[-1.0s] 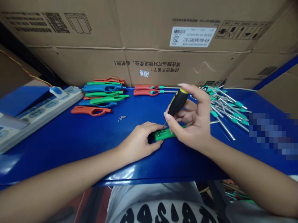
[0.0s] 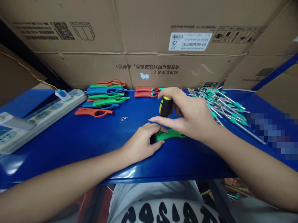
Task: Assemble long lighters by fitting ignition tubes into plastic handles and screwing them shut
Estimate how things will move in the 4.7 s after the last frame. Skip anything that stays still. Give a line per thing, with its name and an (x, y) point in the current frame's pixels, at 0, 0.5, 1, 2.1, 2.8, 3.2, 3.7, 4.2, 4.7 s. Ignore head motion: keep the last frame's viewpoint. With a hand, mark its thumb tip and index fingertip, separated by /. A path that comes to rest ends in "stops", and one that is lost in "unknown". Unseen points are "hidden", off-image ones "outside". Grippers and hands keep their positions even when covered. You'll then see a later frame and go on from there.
black and yellow screwdriver: (165, 108) (164, 116) (160, 111) (166, 116) (162, 115) (161, 114) (163, 115) (162, 116) (161, 114)
right hand: (153, 119)/(156, 95) (160, 111)/(153, 95) (162, 111)/(147, 98) (158, 113)/(153, 101) (162, 112)/(148, 99) (166, 112)/(147, 101) (166, 108)/(150, 100) (162, 111)/(150, 101) (161, 109)/(148, 103)

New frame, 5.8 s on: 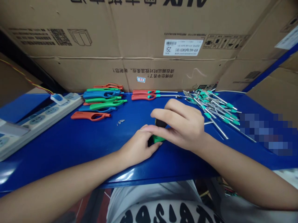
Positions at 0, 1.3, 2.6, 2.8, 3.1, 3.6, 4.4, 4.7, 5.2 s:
black and yellow screwdriver: (160, 123) (157, 117) (160, 117) (163, 117) (159, 118) (159, 119) (163, 121) (160, 121) (158, 118)
green long lighter: (162, 139) (167, 135) stops
right hand: (147, 127)/(149, 116) (163, 116)/(144, 108) (158, 114)/(150, 106) (152, 120)/(153, 111) (161, 115)/(148, 106) (163, 114)/(147, 108) (152, 125)/(153, 115) (162, 115)/(146, 111) (160, 114)/(145, 109)

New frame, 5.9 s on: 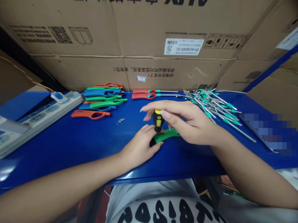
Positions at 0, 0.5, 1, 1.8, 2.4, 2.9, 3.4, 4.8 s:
black and yellow screwdriver: (158, 121) (160, 114) (156, 120) (206, 90) (198, 97) (209, 93) (191, 104) (187, 109)
green long lighter: (167, 134) (167, 134) (164, 137) (155, 122) (141, 90) (145, 91) (146, 89) (149, 89)
left hand: (162, 141)/(164, 136) (161, 142)/(165, 137) (160, 141)/(163, 135) (137, 126)/(144, 127) (130, 94)/(135, 89) (133, 93)/(138, 91) (136, 90)/(136, 90) (151, 100)/(151, 90)
right hand: (162, 116)/(144, 114) (162, 110)/(150, 102) (151, 125)/(145, 115) (200, 91)/(200, 89) (197, 97)/(194, 94) (206, 92)/(203, 89) (189, 105)/(185, 103) (185, 111)/(181, 109)

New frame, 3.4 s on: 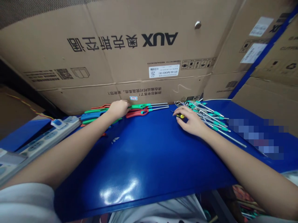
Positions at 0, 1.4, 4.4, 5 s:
black and yellow screwdriver: (181, 116) (178, 121) (172, 121) (172, 121)
left hand: (130, 109)/(131, 109) (144, 116)/(143, 107) (131, 111)/(129, 107) (129, 112)/(126, 108)
right hand: (178, 118)/(174, 117) (176, 124)/(172, 121) (161, 108)/(163, 104) (165, 109)/(164, 105)

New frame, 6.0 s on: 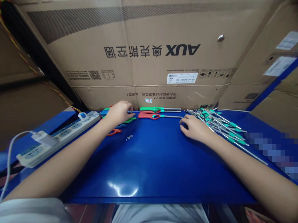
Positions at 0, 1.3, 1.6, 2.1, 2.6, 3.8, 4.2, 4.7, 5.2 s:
blue handle shell half: hidden (162, 140) (162, 137) (173, 148) (170, 153) (171, 152) (161, 152) (166, 150) (166, 150)
metal ignition tube with wires: hidden hidden hidden hidden hidden (219, 120) (203, 114) (172, 143) (170, 151)
left hand: (133, 115)/(131, 113) (161, 149)/(164, 134) (152, 142)/(154, 129) (155, 145)/(160, 138) (158, 146)/(161, 142) (160, 156)/(162, 151) (152, 156)/(155, 152) (165, 150)/(167, 142) (166, 154)/(167, 152)
right hand: (180, 126)/(179, 125) (177, 146)/(175, 144) (175, 138)/(176, 138) (181, 144)/(188, 145) (177, 148)/(189, 151) (213, 120)/(211, 118) (201, 114)/(202, 119) (173, 147)/(163, 142) (171, 157)/(159, 142)

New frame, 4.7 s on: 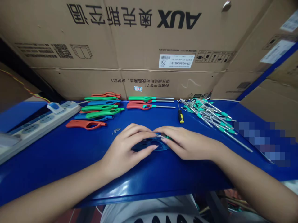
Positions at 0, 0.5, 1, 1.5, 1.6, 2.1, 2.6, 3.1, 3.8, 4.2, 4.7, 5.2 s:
metal ignition tube with wires: (163, 137) (161, 145) (164, 135) (168, 132) (169, 132) (170, 139) (171, 145) (170, 147) (167, 147) (162, 149) stops
left hand: (155, 145)/(157, 136) (156, 149)/(157, 146) (151, 139)/(152, 138) (148, 140)/(154, 129) (147, 139)/(153, 131) (147, 140)/(150, 138) (147, 144)/(150, 144) (147, 145)/(150, 145) (148, 145)/(151, 146) (147, 146)/(150, 147) stops
right hand: (164, 141)/(154, 136) (161, 152)/(148, 136) (169, 139)/(164, 138) (172, 135)/(172, 135) (174, 135)/(174, 134) (174, 142)/(175, 141) (175, 150)/(175, 147) (174, 153)/(180, 150) (164, 147)/(169, 144) (164, 148)/(160, 148) (161, 150)/(161, 151) (163, 156)/(163, 155)

